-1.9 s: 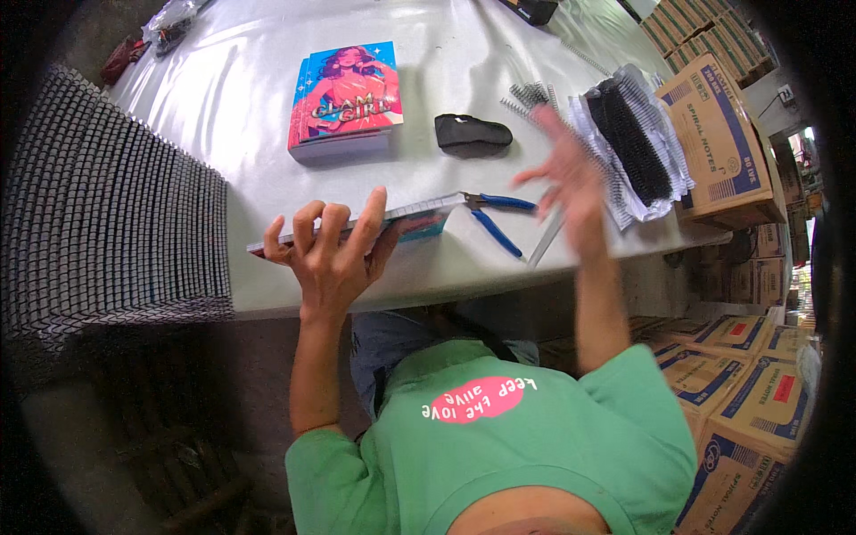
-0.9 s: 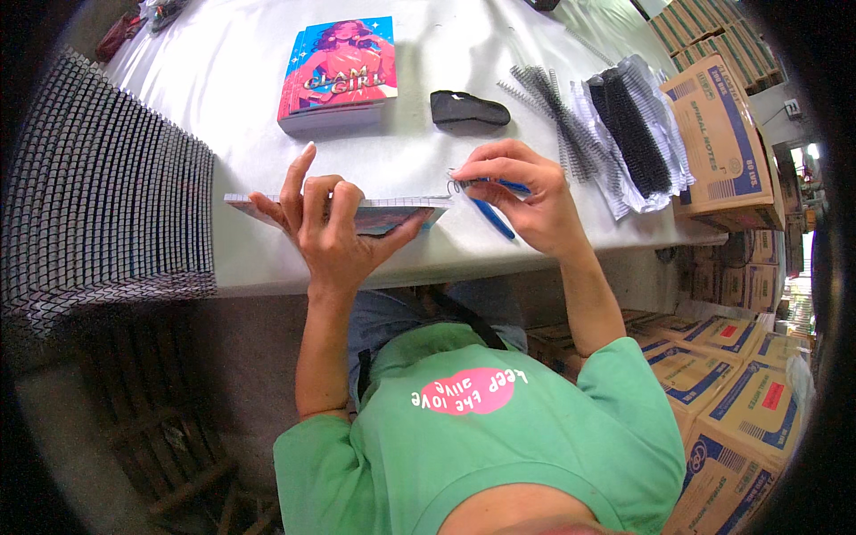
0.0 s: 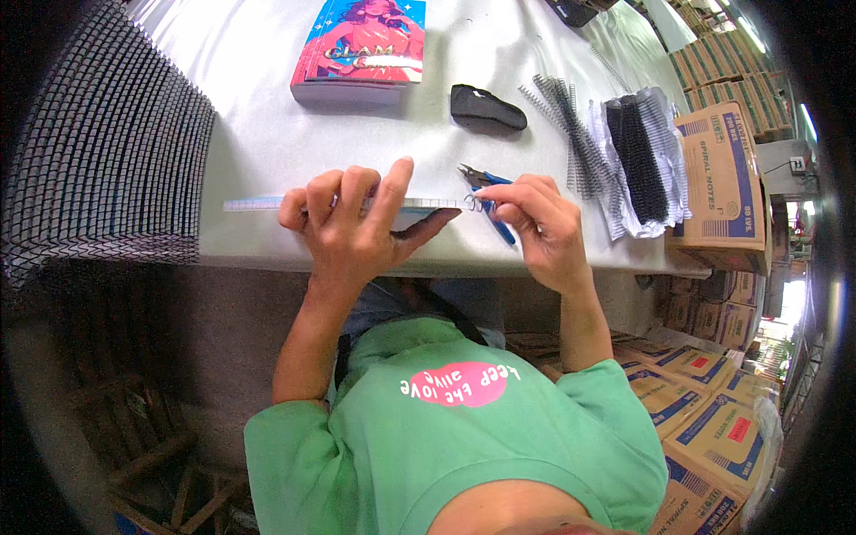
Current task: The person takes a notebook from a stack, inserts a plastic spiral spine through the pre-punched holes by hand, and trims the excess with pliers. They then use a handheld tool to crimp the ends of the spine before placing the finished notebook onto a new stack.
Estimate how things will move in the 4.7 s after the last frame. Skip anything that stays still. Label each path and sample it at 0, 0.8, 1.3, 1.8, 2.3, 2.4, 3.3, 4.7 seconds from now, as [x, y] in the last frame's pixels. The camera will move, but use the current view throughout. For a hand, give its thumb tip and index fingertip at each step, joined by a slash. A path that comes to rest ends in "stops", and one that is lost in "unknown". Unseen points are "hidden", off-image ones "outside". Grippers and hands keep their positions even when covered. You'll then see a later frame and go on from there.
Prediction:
pink and blue Glam Girl notebook: [364, 207] [362, 209] [360, 227] [363, 206] [357, 197] [369, 207] [373, 210] [339, 123]
black spiral coil: [484, 205] [533, 236] [521, 259] [504, 210] [458, 199] [457, 199] [426, 185] [342, 111]
black handheld pad tool: [487, 108] [508, 206] [442, 201] [483, 156] [483, 209] [365, 158] [336, 128] [467, 93]
left hand: [436, 210]/[403, 177] [441, 216]/[386, 200] [437, 239]/[387, 186] [396, 204]/[327, 166] [394, 199]/[311, 177] [393, 203]/[309, 180] [359, 196]/[262, 157] [309, 173]/[282, 149]
right hand: [492, 207]/[487, 192] [492, 184]/[472, 172] [476, 198]/[461, 197] [474, 171]/[466, 157] [447, 168]/[423, 175] [424, 150]/[394, 151] [375, 133]/[352, 112] [469, 220]/[484, 166]

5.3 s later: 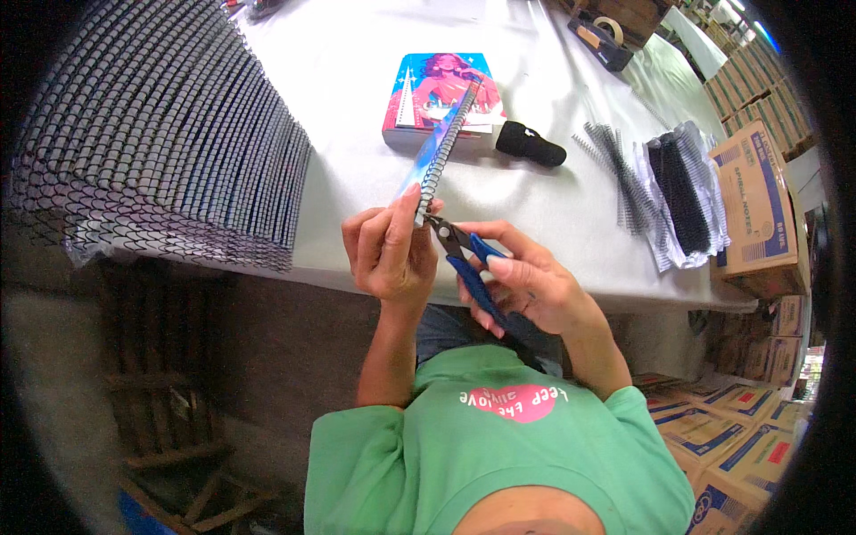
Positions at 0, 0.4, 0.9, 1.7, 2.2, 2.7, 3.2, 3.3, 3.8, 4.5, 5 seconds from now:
pink and blue Glam Girl notebook: [439, 150] [430, 159] outside hidden hidden hidden hidden hidden hidden hidden hidden
black spiral coil: [447, 147] [428, 103] [252, 47] [85, 54] hidden hidden hidden hidden hidden hidden hidden
blue-handled pliers: [468, 261] [549, 228] [561, 227] stops
pink and blue Glam Girl notebook: [448, 88] [448, 88] [448, 88] [448, 88] [441, 91] [471, 81] [450, 163] [438, 198] [436, 195] [428, 205] [427, 204]
left hand: [427, 202]/[412, 185] [325, 185]/[322, 165] unknown
right hand: [493, 269]/[455, 234] [531, 245]/[540, 209] outside unknown

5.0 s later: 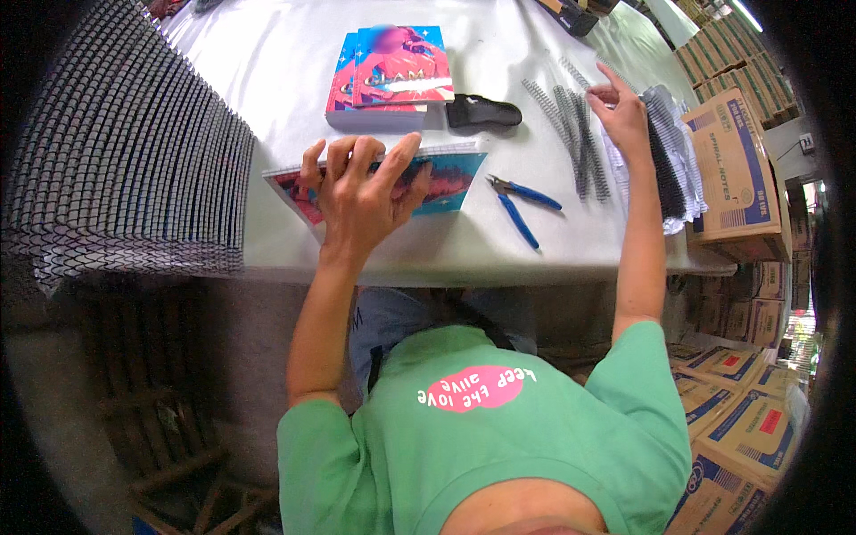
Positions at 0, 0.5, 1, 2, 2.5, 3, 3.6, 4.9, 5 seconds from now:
black handheld pad tool: [483, 112] [483, 112] [483, 112] [483, 112] [483, 112] [483, 112] [483, 112] [469, 203] [473, 177]
pink and blue Glam Girl notebook: [380, 185] [380, 193] [380, 215] [373, 223] [377, 217] [381, 216] [386, 218] [378, 222] [378, 218]
black spiral coil: [595, 100] [507, 212] [537, 183] [492, 210] [497, 204] [519, 213] [489, 204] [534, 237] [521, 226]
left hand: [427, 170]/[418, 142] [427, 177]/[420, 147] [448, 203]/[424, 190] [453, 230]/[434, 215] [455, 220]/[436, 210] [448, 206]/[412, 185] [452, 209]/[409, 201] [462, 227]/[406, 189] [462, 223]/[402, 177]
right hand: [597, 102]/[590, 76] [467, 223]/[479, 148] [508, 181]/[495, 162] [496, 216]/[488, 205] [493, 220]/[482, 191] [497, 219]/[489, 171] [486, 215]/[477, 197] [475, 192]/[463, 190] [489, 189]/[476, 183]

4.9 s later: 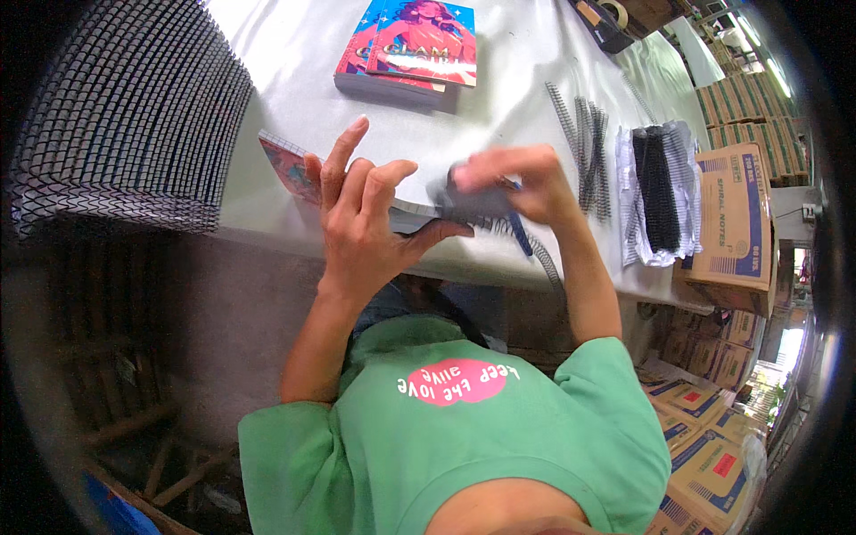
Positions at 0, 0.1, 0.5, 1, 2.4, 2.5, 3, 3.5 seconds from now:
black handheld pad tool: [475, 199] [487, 172] [437, 166] [470, 151] [425, 217] [380, 190] [323, 143] [523, 120]
pink and blue Glam Girl notebook: [368, 198] [368, 196] [369, 194] [370, 195] [357, 209] [379, 216] [393, 214] [381, 202]
black spiral coil: [535, 247] [527, 234] [515, 230] [487, 205] [466, 228] [447, 223] [415, 201] [407, 165]
left hand: [462, 222]/[409, 171] [463, 219]/[408, 158] [463, 231]/[392, 146] [405, 205]/[333, 184] [368, 191]/[281, 151] [368, 191]/[283, 151] [356, 197]/[283, 142] [292, 154]/[296, 172]
right hand: [482, 188]/[470, 183] [499, 188]/[487, 179] [461, 164]/[446, 152] [456, 155]/[442, 144] [402, 157]/[377, 146] [397, 153]/[372, 145] [356, 146]/[322, 132] [535, 141]/[534, 108]

